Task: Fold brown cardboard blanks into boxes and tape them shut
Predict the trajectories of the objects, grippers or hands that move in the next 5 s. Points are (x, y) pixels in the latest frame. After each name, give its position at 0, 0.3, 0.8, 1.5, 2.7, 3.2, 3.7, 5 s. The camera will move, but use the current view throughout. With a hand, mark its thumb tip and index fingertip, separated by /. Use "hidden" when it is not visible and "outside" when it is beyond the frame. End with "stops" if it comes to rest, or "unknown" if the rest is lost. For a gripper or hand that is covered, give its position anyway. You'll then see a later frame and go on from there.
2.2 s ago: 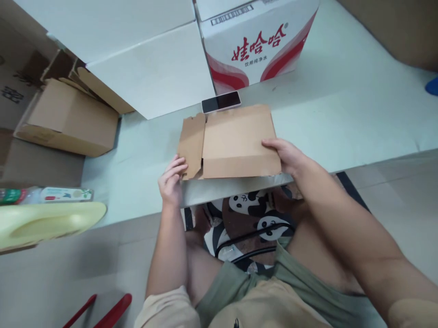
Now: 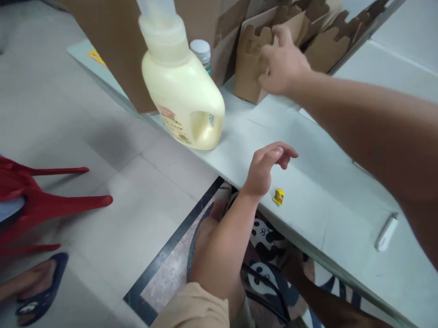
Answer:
small brown cardboard box: (264, 56) (269, 58) (297, 114) (341, 203) (347, 198) (340, 201) (337, 199) (358, 222)
left hand: (282, 144)/(296, 159) (277, 143)/(291, 160) (300, 148)/(293, 141) (395, 185)/(363, 180) unknown
right hand: (264, 81)/(260, 66) (272, 68)/(270, 60) unknown

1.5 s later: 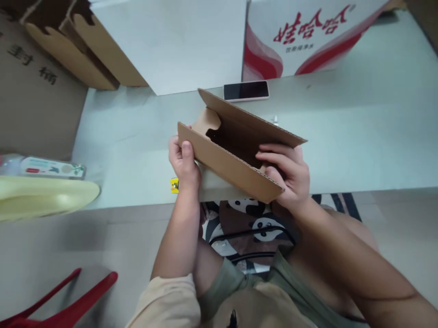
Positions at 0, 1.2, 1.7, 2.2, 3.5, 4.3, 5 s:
small brown cardboard box: (236, 150) (234, 144) (238, 148) (236, 147) (259, 154) (257, 159) (226, 159)
right hand: (267, 167)/(251, 161) (283, 175)/(280, 179) (292, 181)/(289, 188) (288, 177)/(288, 183) (328, 185)/(362, 145) (311, 179)/(297, 182) (307, 150)/(293, 137)

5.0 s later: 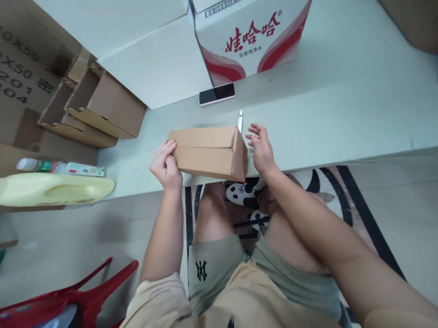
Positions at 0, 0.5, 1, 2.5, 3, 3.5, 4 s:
small brown cardboard box: (207, 153) (199, 122) (212, 145) (218, 146) (217, 145) (231, 146) (212, 143)
white utility knife: (240, 121) (240, 121) (240, 121) (255, 161) (248, 157) (261, 144) (273, 133)
left hand: (168, 156)/(176, 144) (179, 151)/(195, 150) (199, 164)/(194, 156) (227, 164)/(235, 159) (226, 164)/(234, 158) (223, 164)/(232, 160) (181, 178)/(192, 164)
right hand: (250, 134)/(246, 126) (237, 161)/(229, 137) (233, 180)/(223, 165) (252, 164)/(247, 157) (241, 160)/(234, 158) unknown

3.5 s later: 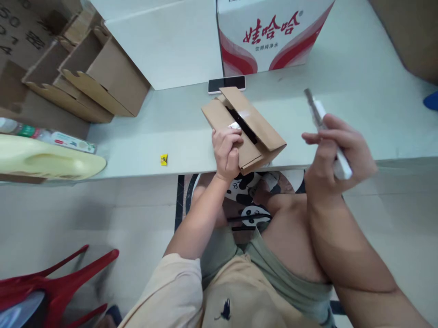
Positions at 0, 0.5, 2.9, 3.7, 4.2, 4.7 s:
small brown cardboard box: (244, 130) (221, 129) (234, 134) (295, 90) outside (303, 43)
left hand: (235, 147)/(242, 146) (187, 159)/(197, 148) (190, 161)/(185, 151) (168, 126)/(169, 117) (155, 125)/(160, 120) (150, 124)/(156, 121)

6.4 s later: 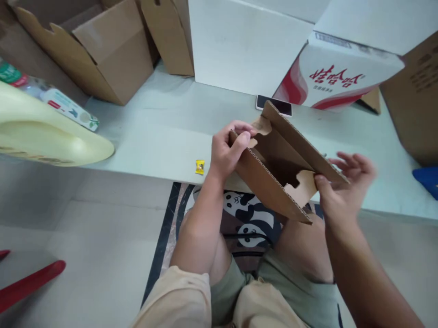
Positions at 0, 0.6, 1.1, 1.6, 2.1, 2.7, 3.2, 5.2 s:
small brown cardboard box: (284, 166) (276, 165) (279, 164) (259, 142) (283, 131) (248, 146) (261, 144) (255, 141)
white utility knife: (318, 166) (318, 166) (318, 166) (318, 166) (318, 166) (318, 166) (321, 174) (364, 204)
left hand: (250, 128)/(254, 132) (264, 127)/(263, 116) (259, 121)/(261, 128) (214, 107)/(228, 112) (255, 140)/(253, 158) (247, 126)/(248, 113) (248, 126)/(251, 115) (246, 124)/(247, 115)
right hand: (317, 174)/(344, 158) (315, 178)/(309, 169) (321, 186)/(319, 169) (308, 175)/(299, 162) (315, 160)/(315, 138) (294, 165)/(285, 163) (315, 181)/(318, 181) (351, 208)/(339, 193)

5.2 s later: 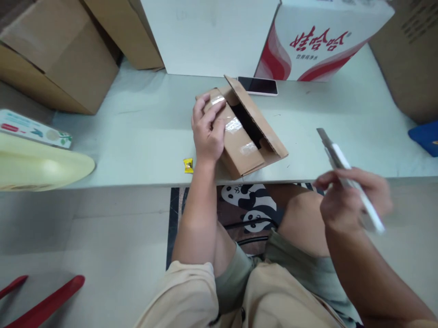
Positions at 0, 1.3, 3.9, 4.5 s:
small brown cardboard box: (241, 129) (258, 128) (278, 147) (283, 157)
white utility knife: (350, 179) (315, 134) hidden hidden
left hand: (223, 115)/(223, 104) (201, 112)/(220, 120) (228, 118)/(228, 121) (226, 132)/(237, 130)
right hand: (338, 186)/(325, 172) (278, 157)/(291, 147) unknown

